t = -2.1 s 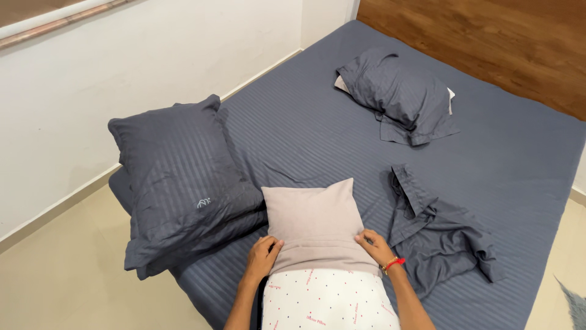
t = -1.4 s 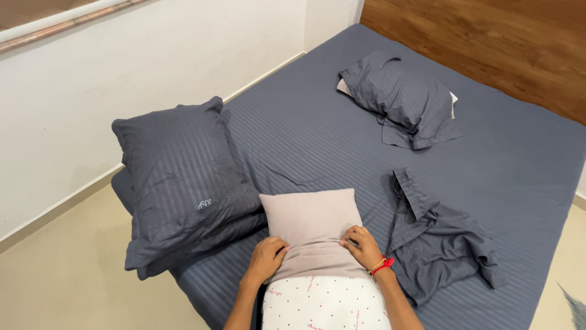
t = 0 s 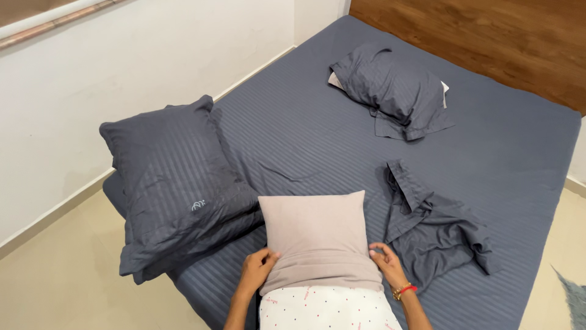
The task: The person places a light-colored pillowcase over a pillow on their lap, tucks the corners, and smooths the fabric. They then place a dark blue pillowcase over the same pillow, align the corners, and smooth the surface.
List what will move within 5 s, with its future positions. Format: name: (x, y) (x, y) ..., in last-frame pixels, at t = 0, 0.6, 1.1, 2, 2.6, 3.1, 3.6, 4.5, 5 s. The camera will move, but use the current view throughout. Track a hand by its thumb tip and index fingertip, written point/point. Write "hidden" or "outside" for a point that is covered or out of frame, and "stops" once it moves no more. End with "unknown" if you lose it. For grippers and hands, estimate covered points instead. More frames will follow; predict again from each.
white dotted pillow: (324, 306) (324, 305) (324, 303) (324, 305) (324, 306) (332, 295) (325, 283) (325, 264) (322, 272)
light beige pillowcase: (317, 240) (313, 238) (311, 238) (313, 240) (315, 241) (315, 226) (296, 210) (315, 198) (311, 202)
left hand: (278, 256)/(271, 261) (285, 255)/(286, 254) (278, 257)/(274, 263) (273, 259)/(268, 267) (276, 262)/(270, 269) (333, 239)/(321, 219) (332, 231)/(317, 212) (266, 231)/(265, 227) (298, 235)/(296, 224)
right hand: (370, 252)/(367, 248) (342, 254)/(344, 250) (357, 250)/(359, 251) (365, 255)/(364, 259) (362, 258)/(370, 265) (357, 246)/(362, 237) (353, 222)/(339, 215) (352, 218)/(362, 204) (336, 227)/(341, 225)

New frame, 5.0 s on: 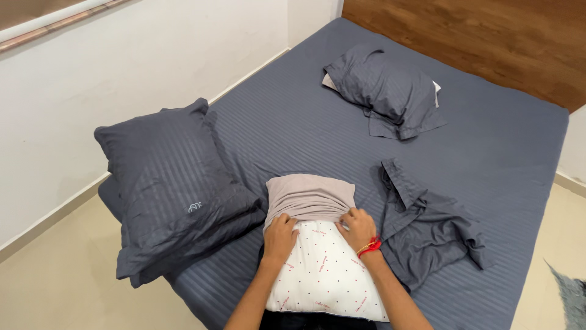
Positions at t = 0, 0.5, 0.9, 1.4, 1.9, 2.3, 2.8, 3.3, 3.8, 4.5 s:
white dotted pillow: (322, 268) (322, 274) (321, 287) (325, 298) (325, 296) (320, 300) (316, 304) (321, 302) (286, 299) (322, 305)
light beige pillowcase: (310, 199) (316, 204) (315, 218) (317, 228) (319, 226) (319, 226) (313, 232) (315, 230) stops
left hand: (298, 231)/(296, 221) (295, 230)/(296, 230) (266, 261)/(261, 252) (279, 270)/(280, 256) (296, 230)/(294, 229) (296, 248)/(294, 239) (287, 247)/(284, 250) (283, 240)/(279, 246) (315, 267)/(322, 258) (305, 263)/(301, 258)
right hand: (336, 224)/(340, 221) (345, 227)/(341, 217) (375, 260)/(375, 244) (372, 276)/(363, 255) (344, 240)/(350, 242) (341, 240)/(346, 234) (346, 235)/(348, 240) (357, 244)/(360, 246) (353, 243)/(356, 243) (353, 239)/(357, 238)

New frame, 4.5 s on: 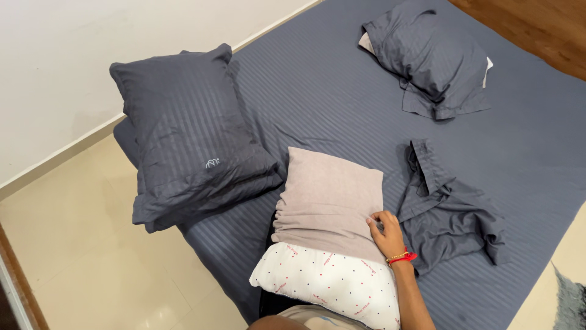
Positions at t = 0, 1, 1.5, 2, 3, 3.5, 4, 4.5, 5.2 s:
white dotted pillow: (328, 280) (322, 287) (324, 287) (327, 252) (345, 244) (310, 230) (305, 230) (309, 245) (329, 275)
light beige pillowcase: (331, 204) (329, 207) (329, 212) (320, 175) (325, 177) (323, 174) (326, 174) (325, 187) (323, 203)
left hand: (317, 239)/(313, 233) (291, 217)/(284, 224) (291, 215)/(276, 205) (284, 191)/(277, 184) (337, 254)/(345, 212) (357, 227)/(360, 212) (361, 239)/(361, 218) (279, 213)/(283, 202) (268, 275)/(273, 267)
right hand: (369, 220)/(373, 219) (356, 235)/(363, 237) (375, 229)/(381, 228) (367, 194)/(380, 183) (382, 230)/(385, 219) (378, 225)/(383, 217) (379, 240)/(388, 227) (353, 246)/(347, 234) (336, 237)/(330, 231)

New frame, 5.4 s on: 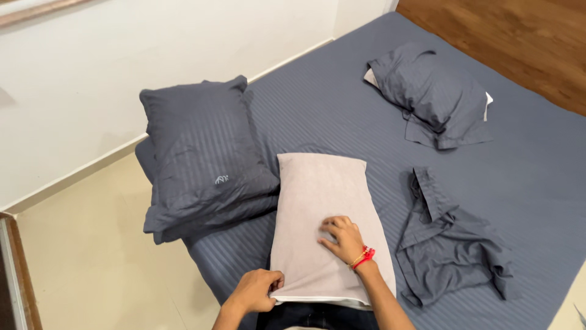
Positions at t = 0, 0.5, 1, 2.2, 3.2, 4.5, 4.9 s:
light beige pillowcase: (326, 227) (325, 224) (324, 227) (326, 212) (319, 207) (321, 213) (342, 215)
left hand: (277, 295)/(278, 285) (304, 239)/(302, 239) (298, 250)/(292, 252) (290, 210)/(281, 195) (352, 269)/(347, 251) (367, 284)/(368, 283) (345, 280)/(346, 280)
right hand: (320, 239)/(321, 230) (314, 239)/(316, 225) (319, 242)/(321, 239) (377, 217)/(376, 209) (383, 260)/(379, 262) (389, 272)/(394, 275) (427, 274)/(428, 280)

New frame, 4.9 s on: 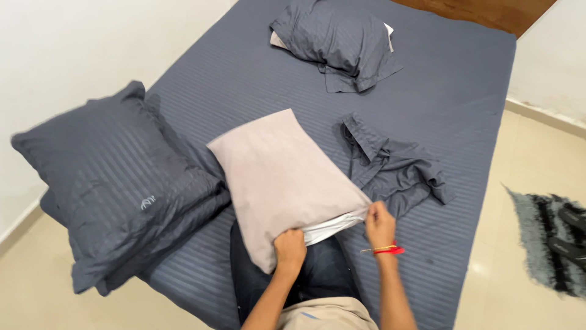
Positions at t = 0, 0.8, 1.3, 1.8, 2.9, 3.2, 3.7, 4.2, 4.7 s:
light beige pillowcase: (282, 183) (277, 187) (277, 185) (275, 186) (269, 190) (277, 191) (276, 189) (280, 226) (280, 226)
dark blue pillowcase: (389, 169) (389, 169) (389, 169) (389, 169) (389, 169) (389, 169) (384, 166) (368, 155) (294, 176)
left hand: (304, 241)/(305, 241) (354, 216)/(351, 216) (344, 224)/(344, 221) (315, 215)/(312, 217) (263, 234)/(260, 228) (266, 246)/(261, 242) (296, 222)/(287, 195) (285, 206)/(272, 189) (239, 186)/(240, 177)
right hand: (370, 207)/(373, 211) (362, 211)/(361, 206) (370, 210)/(368, 204) (319, 217)/(322, 211) (300, 219)/(303, 212) (313, 225)/(316, 222) (343, 179)/(348, 178) (331, 163)/(330, 152) (320, 192)/(325, 172)

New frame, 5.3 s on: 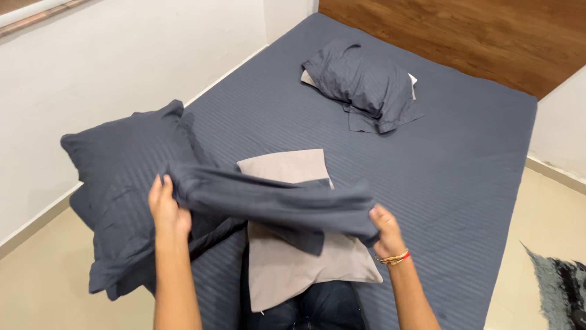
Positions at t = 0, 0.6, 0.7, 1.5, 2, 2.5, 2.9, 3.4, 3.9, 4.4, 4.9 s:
dark blue pillowcase: (279, 206) (301, 211) (306, 207) (299, 213) (298, 211) (301, 213) (335, 227) (309, 187) (279, 203) stops
left hand: (171, 175)/(173, 166) (276, 228)/(278, 221) (260, 214)/(261, 210) (222, 225)/(224, 217) (305, 229)/(307, 211) (302, 224)/(304, 211) (285, 224)/(281, 208) (249, 182)/(266, 182) (239, 232)/(233, 214) (271, 239)/(266, 237) (276, 232)/(275, 215)
right hand: (372, 211)/(362, 207) (364, 228)/(370, 206) (384, 216)/(385, 198) (379, 214)/(380, 203) (326, 232)/(320, 213) (319, 236)/(314, 224) (414, 226)/(401, 217) (370, 162)/(383, 143) (345, 194)/(346, 194) (307, 234)/(307, 220) (303, 225)/(303, 221)

